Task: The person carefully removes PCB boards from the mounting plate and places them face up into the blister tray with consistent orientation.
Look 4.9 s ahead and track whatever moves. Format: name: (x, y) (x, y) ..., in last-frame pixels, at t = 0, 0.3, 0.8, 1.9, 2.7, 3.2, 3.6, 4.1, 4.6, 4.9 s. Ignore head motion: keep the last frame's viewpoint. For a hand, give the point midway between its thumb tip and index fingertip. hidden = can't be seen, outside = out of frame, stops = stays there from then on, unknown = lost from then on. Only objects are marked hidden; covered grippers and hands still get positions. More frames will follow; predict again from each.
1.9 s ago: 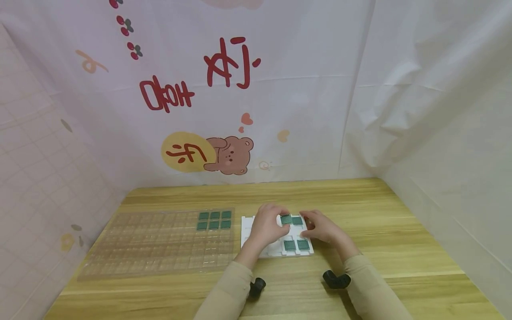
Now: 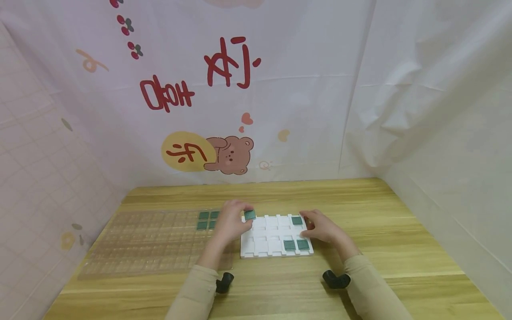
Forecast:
small square green PCB: (250, 215) (244, 214) (231, 216) (207, 227) (201, 233) (199, 234) (199, 234) (199, 236) hidden hidden
left hand: (253, 217) (247, 215) (233, 217) (210, 229) (201, 236) (200, 237) (201, 237) (201, 235) (206, 232) (213, 231)

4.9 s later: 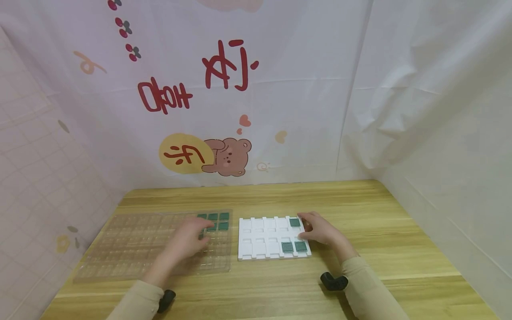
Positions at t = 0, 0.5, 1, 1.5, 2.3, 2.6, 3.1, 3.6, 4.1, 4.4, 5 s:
left hand: (211, 233) (222, 232) (235, 232) (257, 232) (283, 237) (287, 239) (289, 242) (289, 247) (287, 249) stops

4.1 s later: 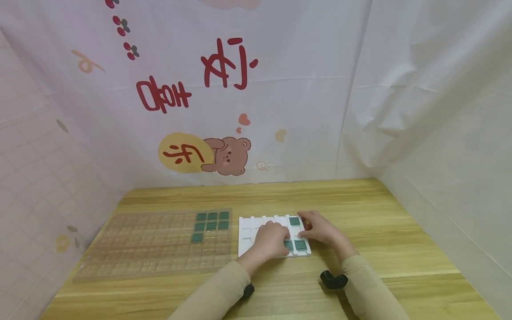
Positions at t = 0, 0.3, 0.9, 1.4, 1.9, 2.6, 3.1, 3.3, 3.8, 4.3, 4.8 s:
small square green PCB: (287, 245) (287, 245) (288, 246) (288, 245) (289, 245) (290, 238) (290, 234) (288, 232) (278, 228) (263, 227) (249, 225)
left hand: (287, 248) (286, 250) (287, 251) (287, 250) (288, 250) (291, 243) (292, 238) (291, 235) (282, 231) (266, 230) (251, 228)

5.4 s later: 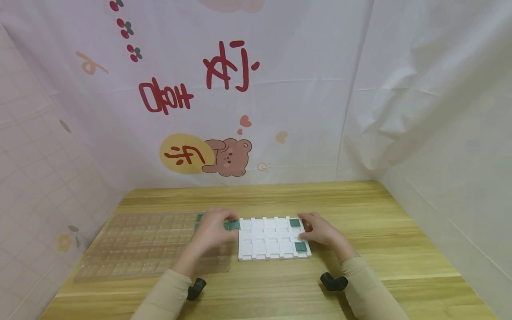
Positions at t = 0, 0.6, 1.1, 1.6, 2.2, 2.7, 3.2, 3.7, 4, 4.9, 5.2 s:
small square green PCB: (234, 225) (218, 226) (214, 228) (211, 231) (209, 234) stops
left hand: (237, 228) (223, 228) (216, 230) (210, 235) (209, 237) (209, 238) (210, 239) (212, 231) (214, 228) (227, 224) (233, 224)

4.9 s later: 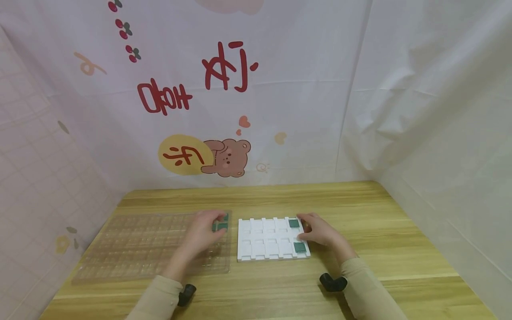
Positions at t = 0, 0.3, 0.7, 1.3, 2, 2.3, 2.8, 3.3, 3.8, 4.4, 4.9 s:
left hand: (226, 225) (232, 224) (247, 225) (265, 223) (286, 217) (292, 214) (296, 214) (295, 219) (293, 224) stops

